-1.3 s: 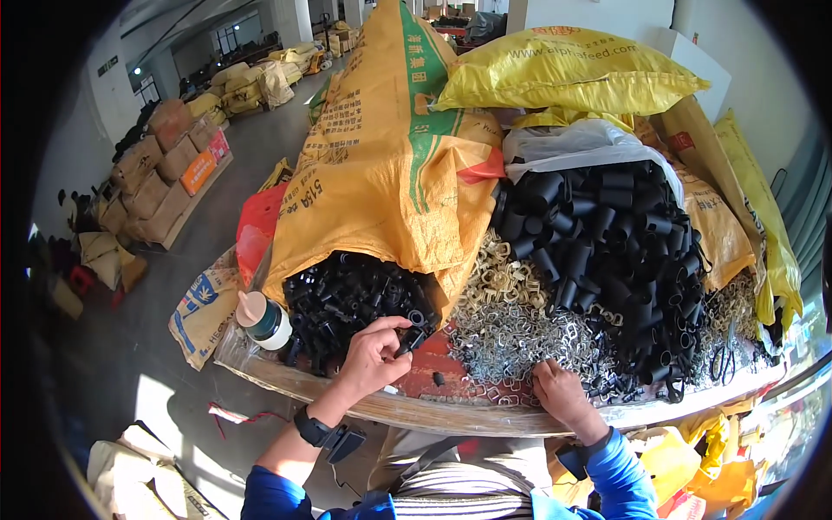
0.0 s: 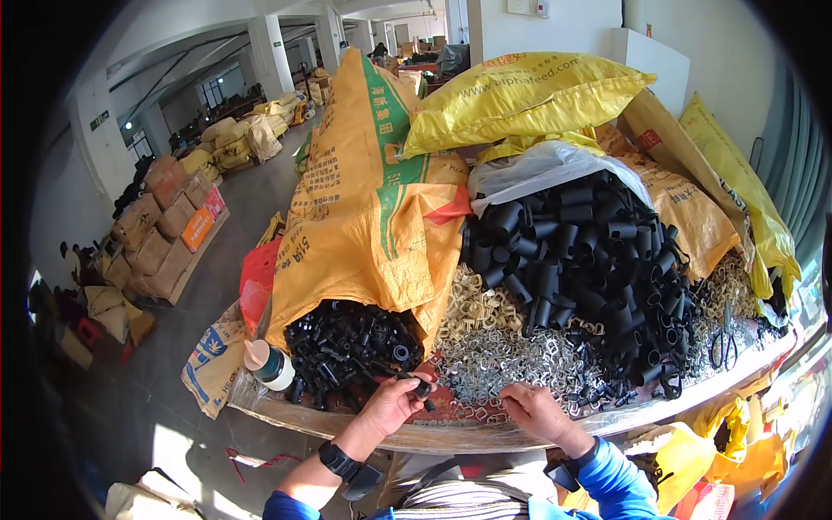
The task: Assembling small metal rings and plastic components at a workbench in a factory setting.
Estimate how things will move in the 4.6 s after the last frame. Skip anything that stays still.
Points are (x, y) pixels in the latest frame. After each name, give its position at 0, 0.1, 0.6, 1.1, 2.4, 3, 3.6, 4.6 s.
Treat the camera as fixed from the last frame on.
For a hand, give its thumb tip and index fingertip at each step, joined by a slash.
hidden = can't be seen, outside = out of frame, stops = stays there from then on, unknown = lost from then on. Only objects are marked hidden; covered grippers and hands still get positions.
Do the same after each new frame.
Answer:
black plastic component: (420, 387) (430, 394) (448, 404) (452, 410) stops
left hand: (414, 382)/(425, 378) (427, 389)/(437, 384) (467, 415)/(471, 404) (473, 417)/(471, 411) (470, 416)/(468, 416) stops
right hand: (510, 400)/(506, 395) (506, 402)/(502, 396) (495, 411)/(492, 395) (484, 413)/(481, 397) (478, 419)/(478, 419) (480, 417)/(479, 421) (514, 395)/(513, 389) (484, 426)/(483, 419)

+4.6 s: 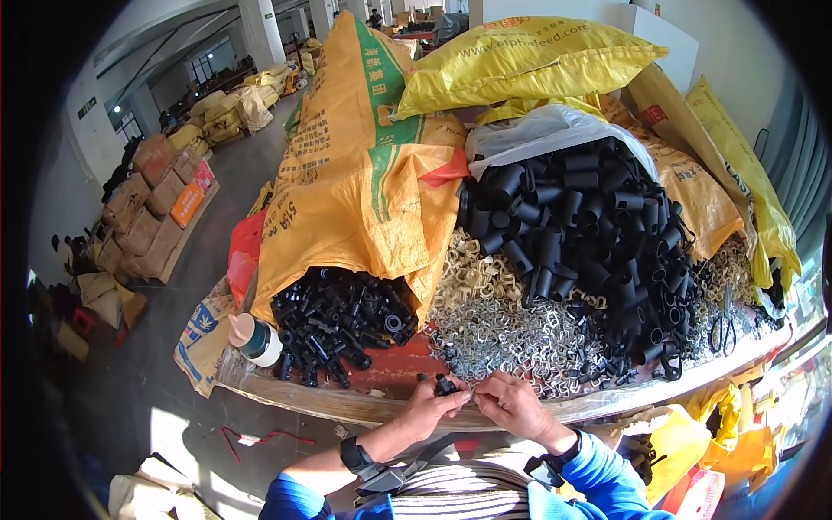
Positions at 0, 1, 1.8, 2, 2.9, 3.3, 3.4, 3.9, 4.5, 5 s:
black plastic component: (445, 387) (456, 386) (464, 400) (467, 392) (469, 365) (471, 341) (477, 335) (500, 340) (490, 342) (480, 339)
small silver metal ring: hidden hidden hidden hidden hidden (555, 368) (547, 368) (512, 351) (500, 351) (492, 342)
left hand: (467, 393)/(467, 394) (449, 373)/(468, 367) (457, 393)/(475, 393) (459, 392)/(475, 390) (459, 365)/(472, 365) (459, 343)/(472, 344) (465, 339)/(478, 340) (488, 340)/(502, 339) (474, 342)/(494, 338) (463, 337)/(483, 334)
right hand: (481, 401)/(480, 394) (486, 396)/(483, 389) (474, 407)/(473, 404) (473, 403)/(472, 399) (550, 361)/(555, 356) (555, 345)/(560, 343) (548, 347)/(550, 348) (515, 349)/(514, 351) (499, 351)/(496, 357) (501, 343)/(494, 342)

